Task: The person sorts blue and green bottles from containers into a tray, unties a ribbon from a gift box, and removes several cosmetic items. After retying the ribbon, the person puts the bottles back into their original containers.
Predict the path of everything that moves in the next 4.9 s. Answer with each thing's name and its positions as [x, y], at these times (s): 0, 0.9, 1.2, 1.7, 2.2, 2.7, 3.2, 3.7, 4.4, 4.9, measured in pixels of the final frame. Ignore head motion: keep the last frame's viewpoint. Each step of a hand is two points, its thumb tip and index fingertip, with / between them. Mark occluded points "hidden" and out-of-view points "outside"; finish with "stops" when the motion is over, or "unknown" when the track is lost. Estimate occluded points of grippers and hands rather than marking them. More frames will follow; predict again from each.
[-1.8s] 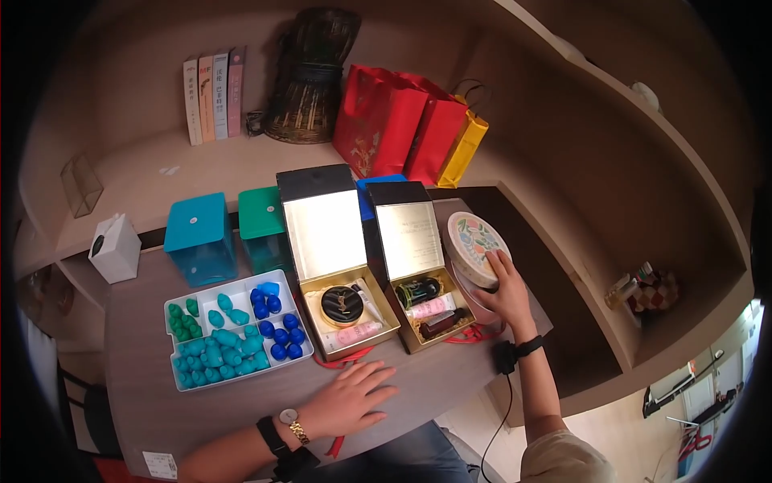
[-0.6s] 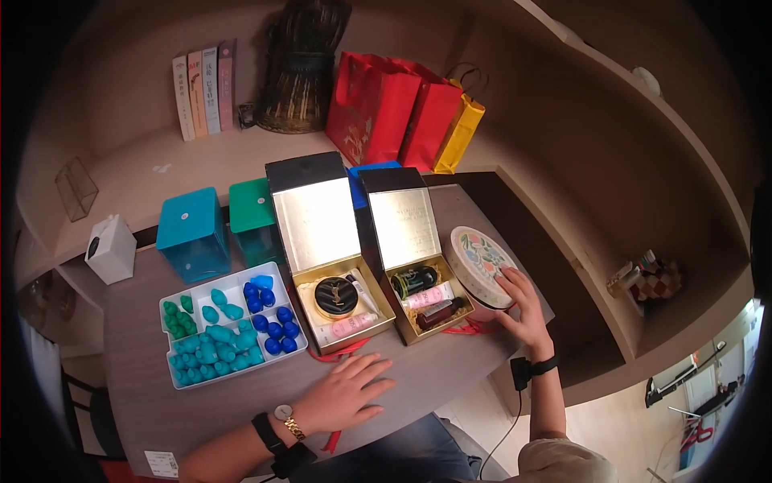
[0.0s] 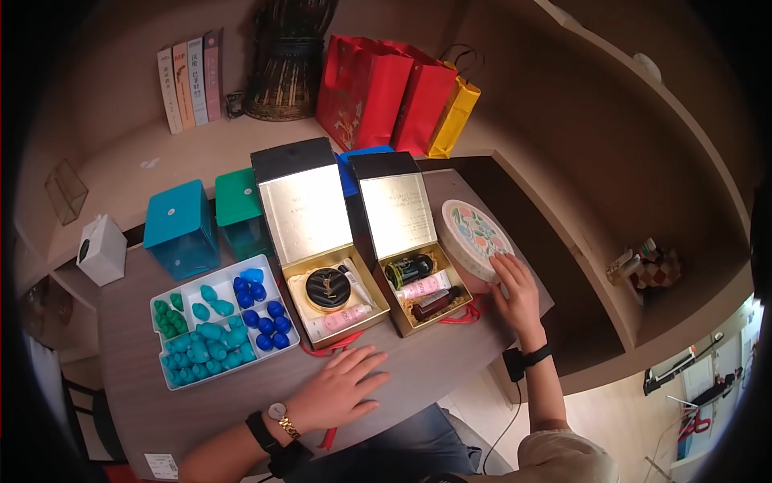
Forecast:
round floral lid: [476, 238] [477, 234] [479, 237] [480, 239] [472, 230] [480, 235] [488, 235] [505, 227] [502, 223] [486, 230]
right hand: [490, 290]/[493, 260] [458, 265]/[460, 232] [460, 261]/[460, 235] [457, 262]/[457, 228] [465, 243]/[473, 214] [494, 229]/[492, 244] [500, 220]/[488, 231] [496, 218]/[488, 225] [505, 216]/[494, 216] [497, 219]/[490, 218]

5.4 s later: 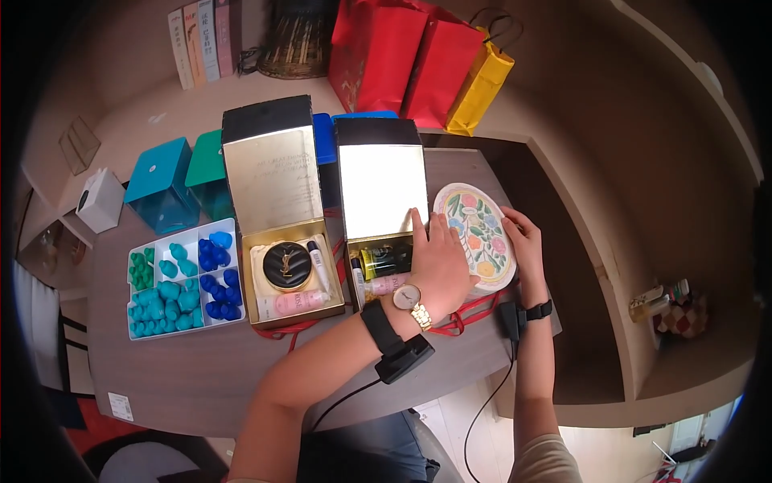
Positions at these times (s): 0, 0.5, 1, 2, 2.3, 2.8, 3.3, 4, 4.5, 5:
small black marble gift box: [384, 256] [384, 256] [398, 275] [403, 293] [403, 320] [407, 323] [395, 350] [381, 404] [395, 399] [402, 358]
left hand: [470, 277]/[448, 230] [454, 223]/[429, 168] [365, 230]/[333, 195] [368, 241]/[370, 225] [362, 261]/[368, 249] [356, 255]/[360, 240] [361, 274]/[390, 263] [376, 315]/[356, 303] [343, 402]/[379, 355] [345, 382]/[323, 342]
right hand: [503, 219]/[500, 211] [504, 219]/[504, 217] [510, 218]/[513, 211] [428, 346]/[442, 338] [428, 378]/[441, 371] [433, 380]/[448, 372] [421, 389]/[437, 373] [447, 364]/[472, 335] [508, 352]/[471, 328] [427, 367]/[440, 338]

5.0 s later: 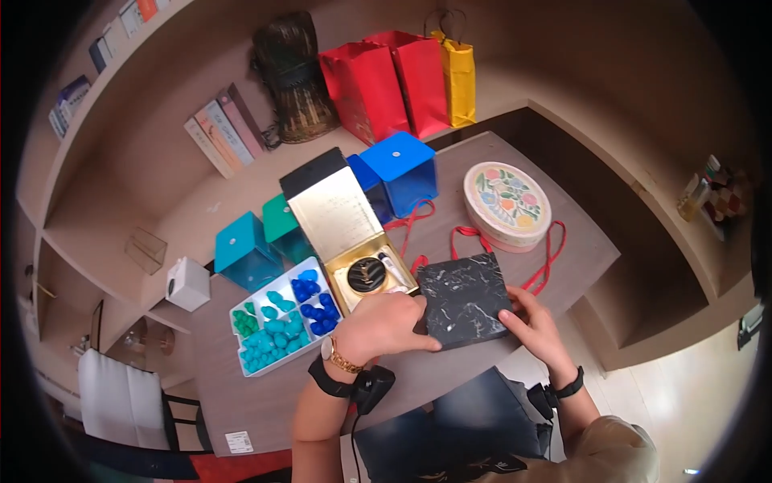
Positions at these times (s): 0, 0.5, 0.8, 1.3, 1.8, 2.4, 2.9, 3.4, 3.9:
small black marble gift box: [464, 301] [466, 299] [464, 291] [453, 276] stops
large black marble gift box: [364, 268] [363, 273] [367, 274] [379, 293] [396, 295] [400, 276] [381, 250] [408, 284] [391, 297]
red ribbon: [386, 322] [386, 322] [386, 322] [386, 322] [386, 322] [386, 322] [386, 322] [407, 362] [488, 385]
left hand: [432, 344]/[408, 319] [314, 238]/[291, 226] [320, 264]/[316, 247] [368, 338]/[353, 278] [380, 348]/[373, 268] [381, 331]/[373, 274] [343, 324]/[317, 266] [362, 365]/[329, 299] [359, 365]/[329, 312]
right hand: [498, 316]/[505, 291] [489, 346]/[494, 293] [486, 338]/[495, 287] [492, 314]/[513, 269] [497, 304]/[512, 280] [496, 302]/[516, 275] [499, 302]/[516, 275] [400, 385]/[398, 353] [496, 398]/[503, 390]

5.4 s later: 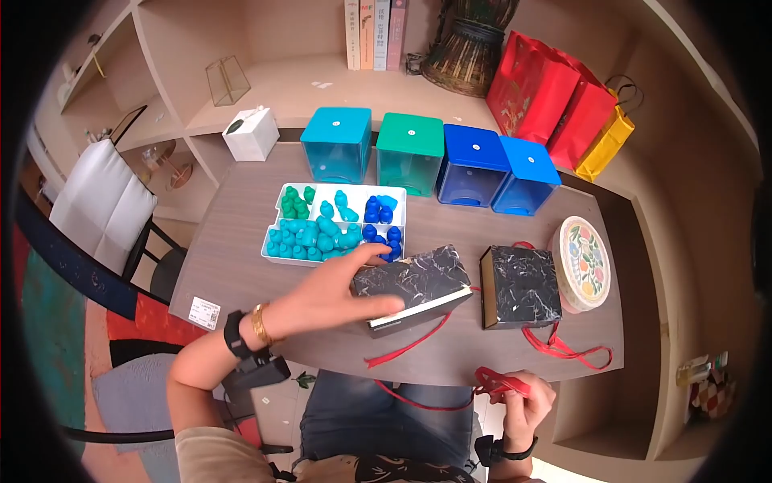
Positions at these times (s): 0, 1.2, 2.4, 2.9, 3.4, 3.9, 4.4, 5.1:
red ribbon: [489, 386] [376, 356] [431, 251] [393, 210] [429, 214] [411, 242] [397, 267] [401, 363]
left hand: [400, 309]/[391, 256] [285, 305]/[300, 302] [411, 361]/[428, 334] [322, 201]/[323, 233] [370, 212]/[378, 227] [304, 247]/[315, 251] [332, 343]/[349, 339] [412, 375]/[432, 356]
right hand: [503, 384]/[502, 380] [476, 389]/[481, 378] [432, 300]/[415, 289] [541, 250]/[540, 244] [475, 232]/[478, 239] [510, 265]/[514, 263] [478, 371]/[484, 372] [429, 389]/[430, 388]

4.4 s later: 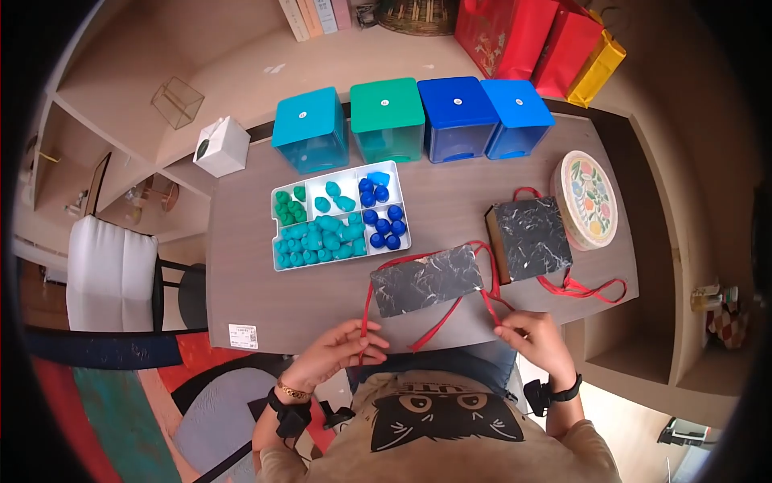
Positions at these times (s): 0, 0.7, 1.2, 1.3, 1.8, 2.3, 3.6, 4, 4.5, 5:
red ribbon: [404, 260] [423, 345] [420, 345] [427, 342] [429, 338] [437, 320] [427, 305] [438, 300] [395, 303] [396, 314]
left hand: [364, 337]/[378, 327] [440, 355]/[455, 328] [441, 338]/[450, 335] [450, 340]/[459, 335] [448, 330]/[444, 338] [414, 353]/[400, 362] [218, 308]/[218, 308] [203, 293]/[205, 287] [203, 287]/[202, 282] [348, 324]/[342, 307]
right hand: [499, 332]/[504, 331] [458, 359]/[459, 357] [454, 361]/[458, 359] [445, 362]/[449, 357] [431, 365]/[440, 356] [475, 340]/[476, 345] [620, 271]/[616, 266] [640, 240]/[635, 239] [629, 244]/[627, 239] [509, 320]/[511, 306]

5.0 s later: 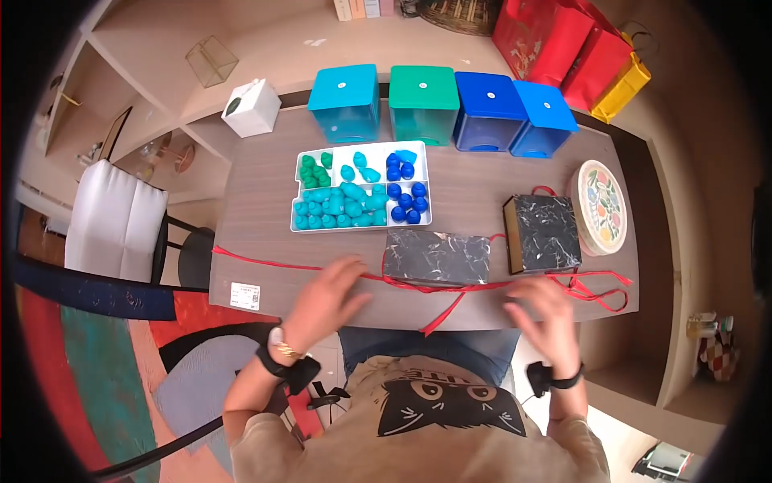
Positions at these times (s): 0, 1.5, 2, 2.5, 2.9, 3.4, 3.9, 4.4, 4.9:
large black marble gift box: [437, 258] [444, 258] [441, 299] [410, 302] [415, 300] [430, 305] [427, 310] [412, 300] [427, 295]
red ribbon: [410, 286] [431, 285] [488, 284] [452, 290] [444, 271] [438, 291] [444, 302] [414, 311] [421, 298]
left hand: [359, 291]/[356, 273] [425, 288]/[450, 233] [395, 309]/[410, 293] [366, 302]/[375, 311] [371, 307]/[388, 315] [402, 337]/[428, 286] [425, 284]/[419, 270] [386, 257]/[370, 272] [423, 233]/[403, 238]
right hand: [520, 305]/[524, 290] [413, 327]/[409, 322] [480, 295]/[477, 288] [454, 294]/[461, 289] [443, 293]/[454, 282] [460, 311]/[443, 299] [479, 338]/[463, 324] [462, 332]/[452, 319] [458, 310]/[449, 303]

